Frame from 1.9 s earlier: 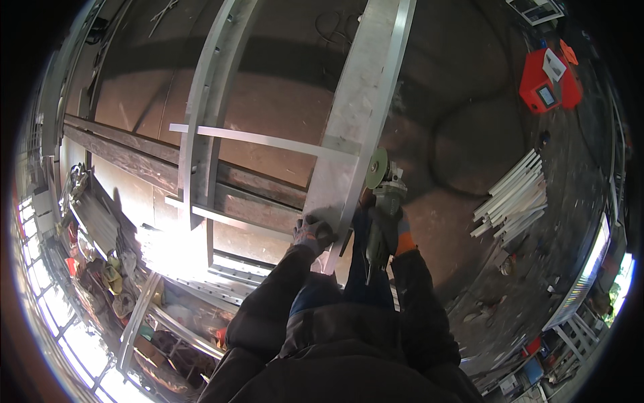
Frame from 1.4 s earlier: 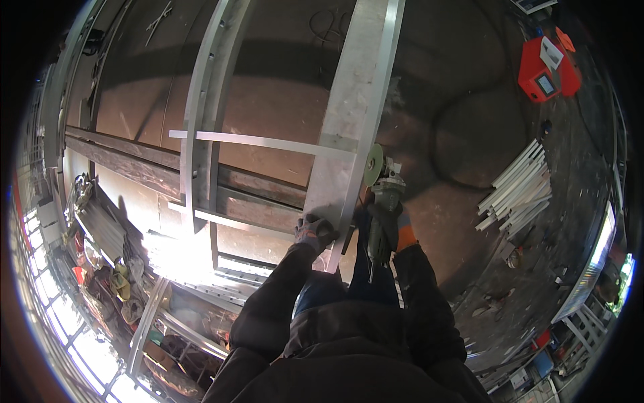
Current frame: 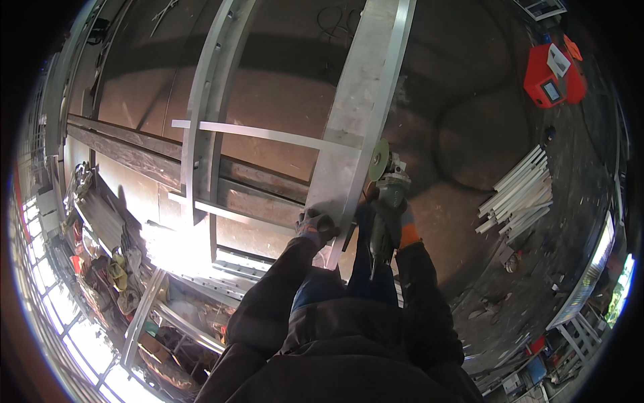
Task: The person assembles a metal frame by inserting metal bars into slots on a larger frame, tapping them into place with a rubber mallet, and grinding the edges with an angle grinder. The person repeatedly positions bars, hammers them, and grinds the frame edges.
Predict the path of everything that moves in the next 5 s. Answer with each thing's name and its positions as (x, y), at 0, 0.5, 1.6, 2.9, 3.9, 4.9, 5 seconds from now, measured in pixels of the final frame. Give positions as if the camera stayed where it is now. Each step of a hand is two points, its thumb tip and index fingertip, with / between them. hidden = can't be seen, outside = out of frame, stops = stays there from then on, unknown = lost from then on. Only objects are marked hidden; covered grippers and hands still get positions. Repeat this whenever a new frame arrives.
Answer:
angle grinder with green disc: (388, 201) (387, 204) (386, 200) (389, 214) (389, 200) (366, 281) (358, 284)
left hand: (336, 233)/(330, 226) (338, 234)/(331, 226) (334, 234)/(328, 225) (333, 232)/(326, 222) (337, 231)/(331, 220) (270, 189)/(267, 184) (271, 188)/(267, 185)
right hand: (375, 202)/(379, 201) (375, 203)/(377, 202) (372, 202)/(375, 196) (377, 215)/(378, 210) (379, 196)/(382, 192) (356, 283)/(362, 280) (347, 285)/(352, 281)

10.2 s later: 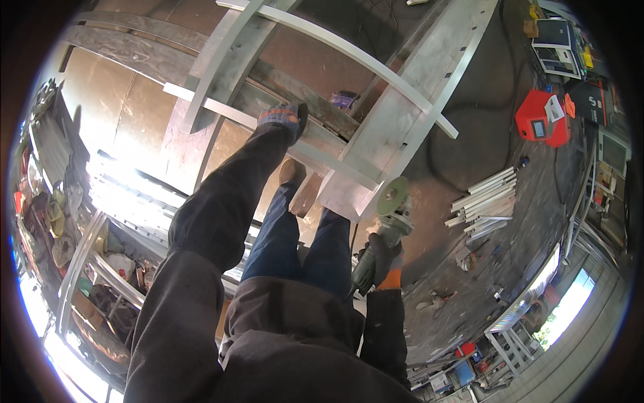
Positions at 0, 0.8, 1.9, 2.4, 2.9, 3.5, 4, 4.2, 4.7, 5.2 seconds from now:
angle grinder with green disc: (384, 239) (425, 212) (249, 177) (207, 159) (215, 160) (217, 160) (222, 162) (217, 159) (219, 158) (222, 163)
left hand: (301, 108)/(293, 111) (320, 168)/(312, 145) (201, 91)/(203, 88) (198, 96)/(201, 97) (193, 93)/(195, 102) (201, 98)/(205, 99) stops
right hand: (372, 237)/(378, 236) (426, 207)/(417, 207) (239, 176)/(243, 179) (195, 163)/(202, 165) (203, 162)/(211, 167) (207, 159)/(213, 162) (211, 161)/(215, 167) (207, 159)/(213, 164) (207, 157)/(216, 159) (210, 161)/(217, 164)

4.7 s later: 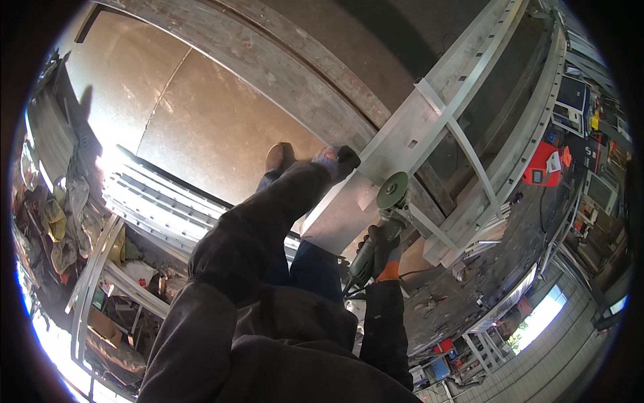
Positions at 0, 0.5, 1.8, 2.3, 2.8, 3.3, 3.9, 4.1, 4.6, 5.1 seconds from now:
angle grinder with green disc: (382, 233) (380, 235) (404, 271) (426, 317) (460, 317) (505, 287) (543, 196) (547, 171) (548, 132) (497, 59)
left hand: (355, 163)/(352, 160) (354, 161)/(350, 159) (348, 161)/(337, 145) (392, 328)/(402, 319) (448, 326)/(446, 317) (495, 301)/(495, 287) (549, 221)/(549, 205) (560, 201)/(558, 190) (566, 90)/(566, 76) (553, 58)/(555, 47)
right hand: (370, 230)/(373, 230) (369, 231)/(370, 233) (401, 267)/(398, 265) (433, 320)/(429, 317) (470, 320)/(469, 316) (512, 288)/(510, 284) (555, 203)/(553, 199) (557, 175)/(554, 172) (560, 130)/(555, 129) (508, 62)/(509, 62)

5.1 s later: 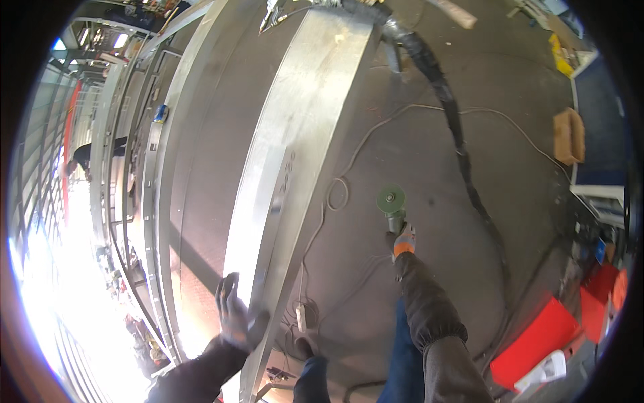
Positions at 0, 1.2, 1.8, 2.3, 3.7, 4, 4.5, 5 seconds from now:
angle grinder with green disc: (395, 222) hidden hidden hidden (276, 264) stops
orange rubber mallet: (448, 9) outside (271, 164) (214, 310) (160, 345) (159, 339) (168, 349) outside
short square metal bar: outside outside outside outside outside outside outside (243, 388)
left hand: (254, 315)/(235, 281) (298, 298)/(281, 273) outside (442, 400)/(450, 392) (193, 377)/(188, 376) (192, 378)/(191, 375) (188, 382)/(185, 379) outside
right hand: (394, 234)/(405, 224) (439, 45)/(445, 23) (201, 67)/(210, 56) (214, 333)/(220, 327) (156, 355)/(156, 348) (161, 349)/(161, 343) (170, 360)/(170, 356) outside

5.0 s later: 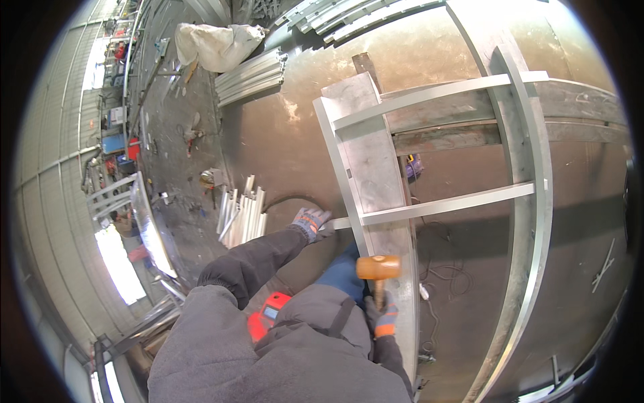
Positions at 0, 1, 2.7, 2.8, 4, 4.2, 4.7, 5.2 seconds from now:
orange rubber mallet: (379, 281) (390, 263) (403, 231) (404, 229) (320, 174) (329, 163) (327, 138) (248, 140)
short square metal bar: (423, 210) (347, 212) (302, 215) (292, 219) (201, 76) hidden hidden hidden
left hand: (328, 230)/(326, 215) (306, 227)/(309, 215) (273, 232)/(274, 219) (266, 238)/(266, 225) (208, 113)/(215, 114) (244, 115)/(245, 118) (281, 43)/(282, 48) (342, 72)/(356, 74)
right hand: (369, 298)/(378, 292) (384, 280)/(391, 278) (398, 260)/(406, 249) (400, 260)/(407, 248) (309, 195)/(325, 189) (308, 176)/(328, 175) (296, 135)/(311, 147) (237, 116)/(234, 125)

